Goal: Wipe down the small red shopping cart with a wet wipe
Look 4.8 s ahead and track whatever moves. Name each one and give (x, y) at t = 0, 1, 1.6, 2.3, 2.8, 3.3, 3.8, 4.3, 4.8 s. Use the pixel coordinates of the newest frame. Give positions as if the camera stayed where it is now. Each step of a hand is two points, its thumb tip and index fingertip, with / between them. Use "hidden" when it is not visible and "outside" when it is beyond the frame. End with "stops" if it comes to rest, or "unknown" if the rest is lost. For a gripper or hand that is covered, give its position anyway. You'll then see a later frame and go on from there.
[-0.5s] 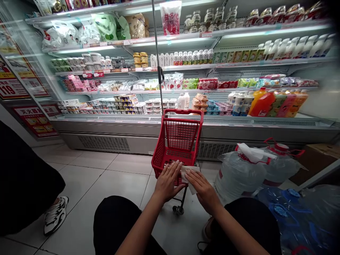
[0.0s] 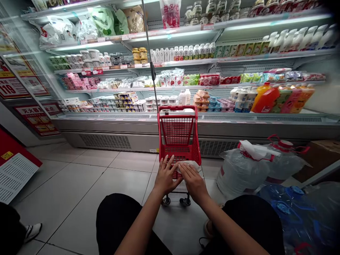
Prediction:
small red shopping cart: (179, 145) (184, 143) (185, 143) stops
white wet wipe: (190, 166) (208, 165) (206, 165) (210, 165) (196, 167) (207, 165) (203, 166) (201, 168) (204, 170)
left hand: (182, 177)/(180, 162) (185, 179)/(185, 161) (183, 181)/(187, 161) (184, 180)/(189, 162) (181, 176)/(187, 160) (183, 178)/(189, 165) (181, 173)/(189, 160) (187, 173)/(192, 155) (194, 174)/(197, 156)
right hand: (188, 177)/(178, 165) (212, 177)/(203, 162) (211, 178)/(202, 164) (215, 178)/(207, 163) (198, 180)/(188, 167) (212, 176)/(203, 162) (208, 176)/(199, 166) (202, 180)/(194, 165) (208, 184)/(199, 168)

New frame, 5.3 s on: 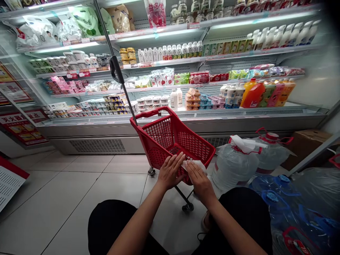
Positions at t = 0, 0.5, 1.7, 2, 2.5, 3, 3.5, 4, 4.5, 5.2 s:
white wet wipe: (195, 166) (203, 166) (205, 165) (194, 159) (201, 161) (196, 160) (185, 158) (195, 160) (193, 159) (172, 156)
left hand: (184, 173)/(185, 156) (187, 174)/(188, 156) (183, 171)/(188, 154) (181, 169)/(183, 151) (176, 169)/(181, 151) (169, 169)/(176, 153) (172, 170)/(176, 152) (174, 171)/(179, 154) (155, 163)/(161, 148) (157, 163)/(159, 146)
right hand: (195, 176)/(187, 164) (211, 174)/(206, 157) (211, 174)/(204, 161) (191, 167)/(185, 156) (202, 170)/(196, 157) (200, 169)/(193, 156) (182, 166)/(175, 153) (194, 167)/(188, 153) (198, 168)/(190, 154) (177, 166)/(167, 152)

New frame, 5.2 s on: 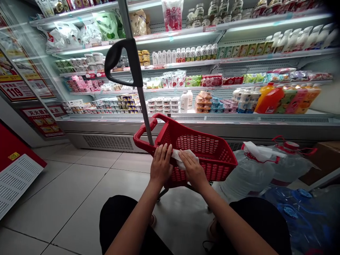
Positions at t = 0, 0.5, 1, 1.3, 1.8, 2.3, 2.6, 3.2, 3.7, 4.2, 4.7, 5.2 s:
small red shopping cart: (186, 151) (187, 150) (184, 150) (182, 149) (180, 148) (179, 149) (179, 148) (177, 148) (176, 148) (175, 147) stops
white wet wipe: (183, 157) (179, 153) (185, 157) (190, 160) (190, 159) (214, 166) (198, 161) (200, 164) (212, 171) (210, 169) (201, 166) (207, 170)
left hand: (168, 163)/(172, 146) (170, 160)/(172, 144) (170, 162)/(175, 149) (169, 163)/(173, 149) (173, 164)/(180, 151) (172, 166)/(180, 151) (185, 170)/(189, 154) (182, 171)/(187, 156) (182, 172)/(190, 154) (186, 175)/(196, 157) (184, 175)/(192, 157) (190, 180)/(197, 160)
right hand: (188, 167)/(179, 152) (176, 162)/(169, 149) (185, 165)/(177, 152) (193, 169)/(184, 155) (190, 166)/(183, 153) (218, 174)/(210, 158) (198, 168)/(191, 155) (202, 171)/(194, 157) (219, 183)/(210, 166) (217, 180)/(208, 163) (203, 175)/(194, 159) (208, 181)/(200, 163)

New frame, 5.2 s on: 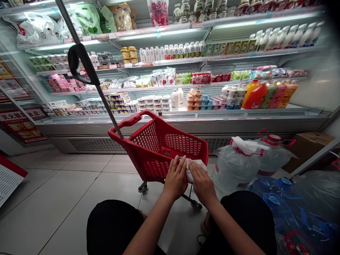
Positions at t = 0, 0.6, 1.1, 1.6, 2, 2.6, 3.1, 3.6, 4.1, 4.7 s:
small red shopping cart: (162, 147) (159, 147) (157, 146) (153, 147) (158, 149) (159, 148) (159, 146) (166, 145) stops
white wet wipe: (195, 168) (200, 169) (187, 172) (191, 162) (194, 172) (174, 177) (188, 162) (183, 169) (191, 163) (177, 171)
left hand: (180, 179)/(186, 159) (174, 179)/(185, 160) (176, 179)/(180, 160) (171, 178)/(177, 160) (174, 182)/(179, 163) (163, 174)/(164, 158) (174, 172)/(160, 153) (175, 177)/(162, 152) (178, 176)/(168, 154) (172, 179)/(170, 158)
right hand: (198, 179)/(189, 162) (203, 176)/(193, 164) (196, 181)/(186, 170) (199, 171)/(188, 162) (201, 184)/(189, 171) (182, 188)/(170, 178) (194, 167)/(185, 160) (181, 178)/(171, 167) (198, 170)/(188, 159) (180, 176)/(170, 167)

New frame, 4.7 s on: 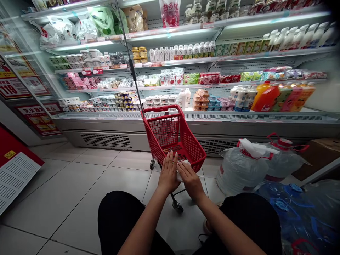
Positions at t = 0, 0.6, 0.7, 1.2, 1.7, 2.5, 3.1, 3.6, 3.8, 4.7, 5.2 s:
small red shopping cart: (173, 142) (173, 141) (173, 141) (171, 141) (168, 142) stops
white wet wipe: (183, 168) (187, 165) (185, 167) (200, 158) (179, 165) (181, 166) (186, 154) (181, 166) (182, 155) (182, 157) (185, 164)
left hand: (178, 175)/(178, 155) (178, 176)/(177, 155) (176, 175)/(176, 154) (174, 175)/(174, 154) (172, 176)/(169, 155) (178, 176)/(174, 156) (177, 176)/(175, 157) (172, 180)/(172, 161) (171, 181)/(170, 161) (172, 179)/(171, 160) (174, 178)/(174, 159)
right hand: (186, 173)/(177, 164) (190, 173)/(182, 163) (184, 175)/(175, 166) (205, 165)/(195, 156) (182, 174)/(171, 166) (187, 173)/(176, 165) (191, 160)/(181, 154) (187, 169)/(178, 163) (187, 157)/(177, 151) (189, 163)/(180, 155) (192, 169)/(183, 162)

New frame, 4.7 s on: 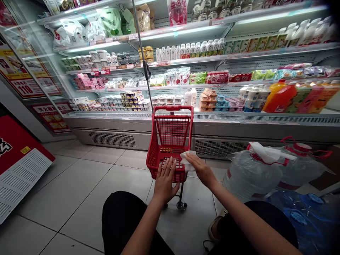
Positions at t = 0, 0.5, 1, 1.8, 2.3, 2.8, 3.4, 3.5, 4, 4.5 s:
small red shopping cart: (171, 144) (171, 143) (174, 142) (179, 142) (180, 142) (178, 142) (175, 142) (176, 143) (175, 144) (178, 143)
white wet wipe: (188, 159) (191, 167) (189, 168) (189, 166) (200, 167) (193, 166) (196, 158) (196, 160) (181, 171) (189, 152)
left hand: (177, 181)/(177, 162) (179, 181)/(180, 161) (182, 181)/(183, 160) (177, 180)/(177, 159) (178, 180)/(180, 161) (184, 181)/(184, 161) (186, 178)/(181, 160) (186, 177)/(180, 160) (173, 172)/(160, 158) (176, 173)/(167, 157)
right hand: (195, 165)/(185, 156) (198, 172)/(189, 164) (193, 172)/(183, 163) (189, 175)/(181, 164) (210, 176)/(199, 164) (203, 170)/(190, 164) (202, 163)/(191, 158) (202, 167)/(191, 161) (187, 178)/(177, 172) (195, 156)/(185, 149)

